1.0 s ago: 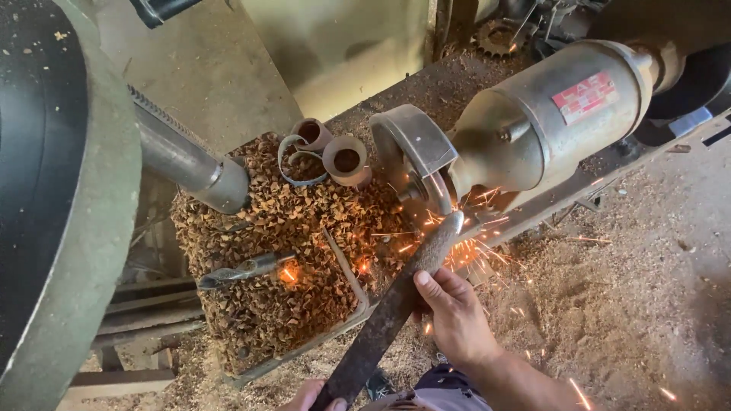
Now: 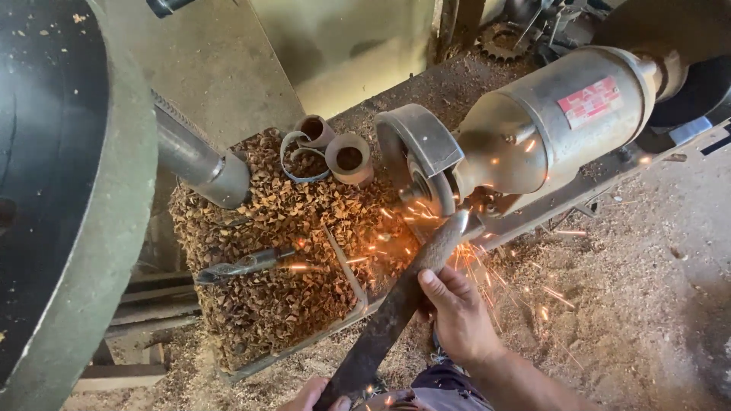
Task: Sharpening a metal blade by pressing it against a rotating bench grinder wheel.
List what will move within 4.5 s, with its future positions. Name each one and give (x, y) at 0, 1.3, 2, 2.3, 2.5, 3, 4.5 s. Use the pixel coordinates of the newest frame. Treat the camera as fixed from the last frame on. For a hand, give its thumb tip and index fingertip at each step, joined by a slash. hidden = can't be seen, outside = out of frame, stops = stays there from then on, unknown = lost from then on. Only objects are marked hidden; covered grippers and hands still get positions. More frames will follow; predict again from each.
long rusty metal blade: (394, 312) (394, 322) (404, 316) (407, 309) (408, 308) (403, 319) (406, 325)
left hand: (347, 393)/(346, 392) (354, 410)/outside (364, 401)/(356, 399) (367, 392)/(357, 391) (353, 379)/(364, 398) (364, 405)/(348, 396) (362, 409)/(371, 407)
right hand: (426, 275)/(407, 281) (420, 283)/(415, 300) (432, 275)/(415, 286) (437, 268)/(428, 284) (439, 268)/(427, 281) (431, 277)/(421, 294) (428, 286)/(419, 303)

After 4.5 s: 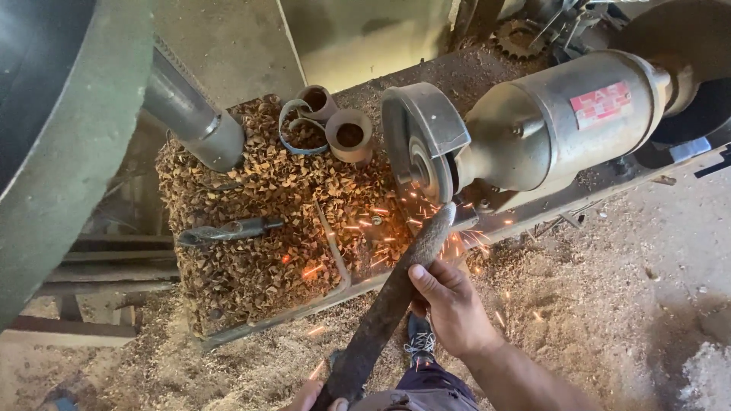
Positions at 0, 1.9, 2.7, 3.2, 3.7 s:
long rusty metal blade: (385, 311) (381, 314) (388, 306) (393, 298) (387, 306)
left hand: (330, 389)/(340, 388) (335, 406)/(339, 405) (338, 392)/(337, 388) (344, 383)/(346, 383) (335, 392)/(331, 398)
right hand: (415, 271)/(404, 288) (409, 272)/(401, 289) (421, 265)/(411, 283) (428, 256)/(421, 274) (418, 259)/(409, 282)

